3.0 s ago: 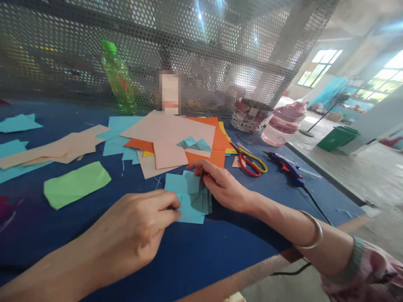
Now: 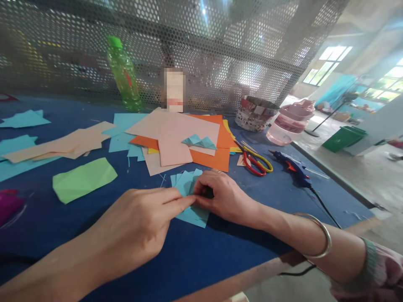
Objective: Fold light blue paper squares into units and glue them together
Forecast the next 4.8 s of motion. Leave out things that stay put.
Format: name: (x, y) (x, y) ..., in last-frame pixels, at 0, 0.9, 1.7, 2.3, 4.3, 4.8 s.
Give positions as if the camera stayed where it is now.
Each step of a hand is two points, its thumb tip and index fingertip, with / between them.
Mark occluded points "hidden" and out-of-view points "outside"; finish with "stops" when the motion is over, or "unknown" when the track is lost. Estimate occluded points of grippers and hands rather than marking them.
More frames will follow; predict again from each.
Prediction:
light blue origami paper: (191, 193) (191, 193) (198, 197) (196, 197) (188, 197) (189, 196)
left hand: (166, 206)/(196, 204) (164, 214)/(181, 225) (174, 208)/(188, 214) (185, 202)/(190, 204) (159, 214)/(181, 221) (158, 225)/(176, 233)
right hand: (190, 199)/(198, 198) (192, 199)/(196, 191) (220, 192)/(195, 187) (207, 198)/(191, 189) (188, 201)/(195, 199) (187, 200)/(195, 200)

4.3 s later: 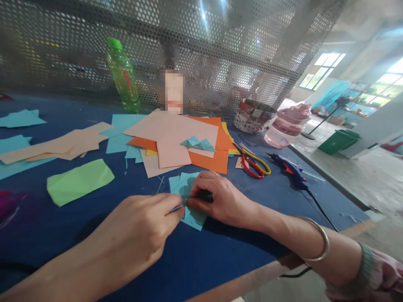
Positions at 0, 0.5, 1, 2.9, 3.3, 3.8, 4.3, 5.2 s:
left hand: (158, 217)/(179, 223) (156, 228)/(174, 236) (165, 212)/(191, 214) unknown
right hand: (187, 203)/(194, 202) (186, 203)/(194, 202) (189, 201)/(193, 202) (186, 212)/(192, 196) (198, 197)/(193, 197) (189, 204)/(190, 203) (196, 204)/(194, 207) (201, 196)/(196, 205)

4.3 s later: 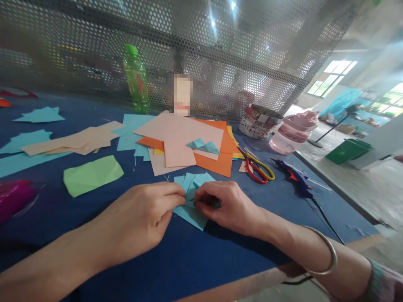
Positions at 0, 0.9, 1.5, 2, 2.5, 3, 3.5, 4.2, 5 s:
left hand: (171, 200)/(188, 207) (167, 199)/(192, 202) (163, 202)/(193, 207) (163, 206)/(190, 211) (167, 209)/(189, 212) (169, 209)/(191, 209) (167, 212)/(190, 215) (167, 206)/(195, 200) (169, 201)/(195, 200)
right hand: (199, 204)/(197, 207) (204, 197)/(199, 205) (208, 198)/(200, 208) (215, 200)/(199, 210) (208, 202)/(206, 212) (210, 204)/(211, 215) (215, 193)/(201, 199) (207, 190)/(204, 195) (206, 191)/(197, 197)

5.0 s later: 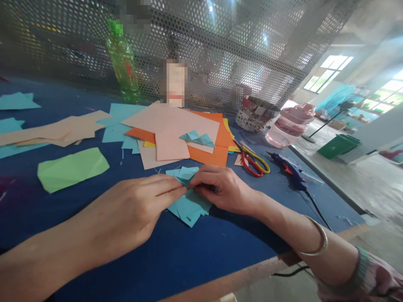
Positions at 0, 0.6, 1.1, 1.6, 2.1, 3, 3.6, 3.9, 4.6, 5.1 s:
left hand: (158, 196)/(187, 195) (159, 196)/(181, 202) (156, 196)/(189, 193) (159, 196)/(187, 200) (159, 197)/(185, 200) (157, 197)/(185, 201) (158, 195)/(189, 190) (159, 195)/(186, 197) (156, 198)/(184, 202) (156, 199)/(181, 205)
right hand: (199, 185)/(189, 191) (201, 188)/(192, 195) (202, 190)/(194, 198) (208, 190)/(193, 199) (206, 188)/(200, 200) (207, 177)/(192, 182) (198, 193)/(190, 197) (197, 191)/(189, 195) (196, 190)/(188, 196) (198, 192)/(191, 200)

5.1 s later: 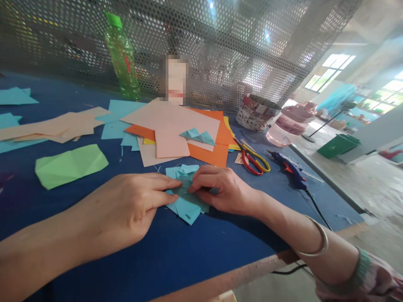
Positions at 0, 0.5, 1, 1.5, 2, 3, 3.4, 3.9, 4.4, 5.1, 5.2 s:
left hand: (156, 196)/(181, 203) (156, 193)/(187, 191) (155, 197)/(185, 199) (157, 196)/(184, 201) (156, 198)/(182, 202) (154, 193)/(185, 191) (156, 193)/(184, 198) stops
right hand: (197, 190)/(190, 198) (197, 191)/(191, 201) (204, 191)/(191, 201) (198, 193)/(199, 200) (198, 194)/(202, 202) (198, 190)/(193, 193) (196, 188)/(192, 193) (198, 189)/(192, 196) stops

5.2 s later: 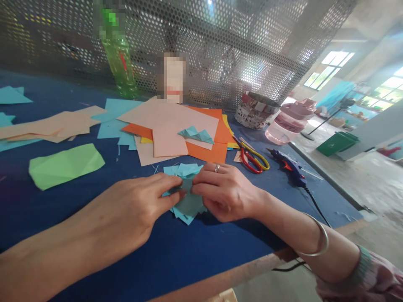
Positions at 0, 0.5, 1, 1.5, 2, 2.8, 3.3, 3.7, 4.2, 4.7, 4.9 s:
light blue origami paper: (188, 189) (189, 189) (186, 189) (188, 190) (192, 183) (185, 181) (185, 182) (188, 176) (181, 184) stops
left hand: (154, 196)/(182, 199) (154, 198)/(183, 200) (154, 199)/(182, 201) (155, 197)/(182, 200) (156, 188)/(181, 193) (176, 183)/(176, 175) (179, 187)/(181, 178) (168, 174)/(179, 177) (165, 186)/(174, 197) (174, 185)/(171, 198) (174, 180)/(168, 193)
right hand: (202, 190)/(193, 195) (203, 192)/(199, 200) (201, 194)/(196, 201) (206, 191)/(196, 199) (203, 169)/(204, 173) (198, 177)/(184, 170) (196, 179)/(183, 175) (199, 173)/(193, 180) (193, 189)/(187, 196) (185, 188)/(191, 191) (185, 184)/(193, 186)

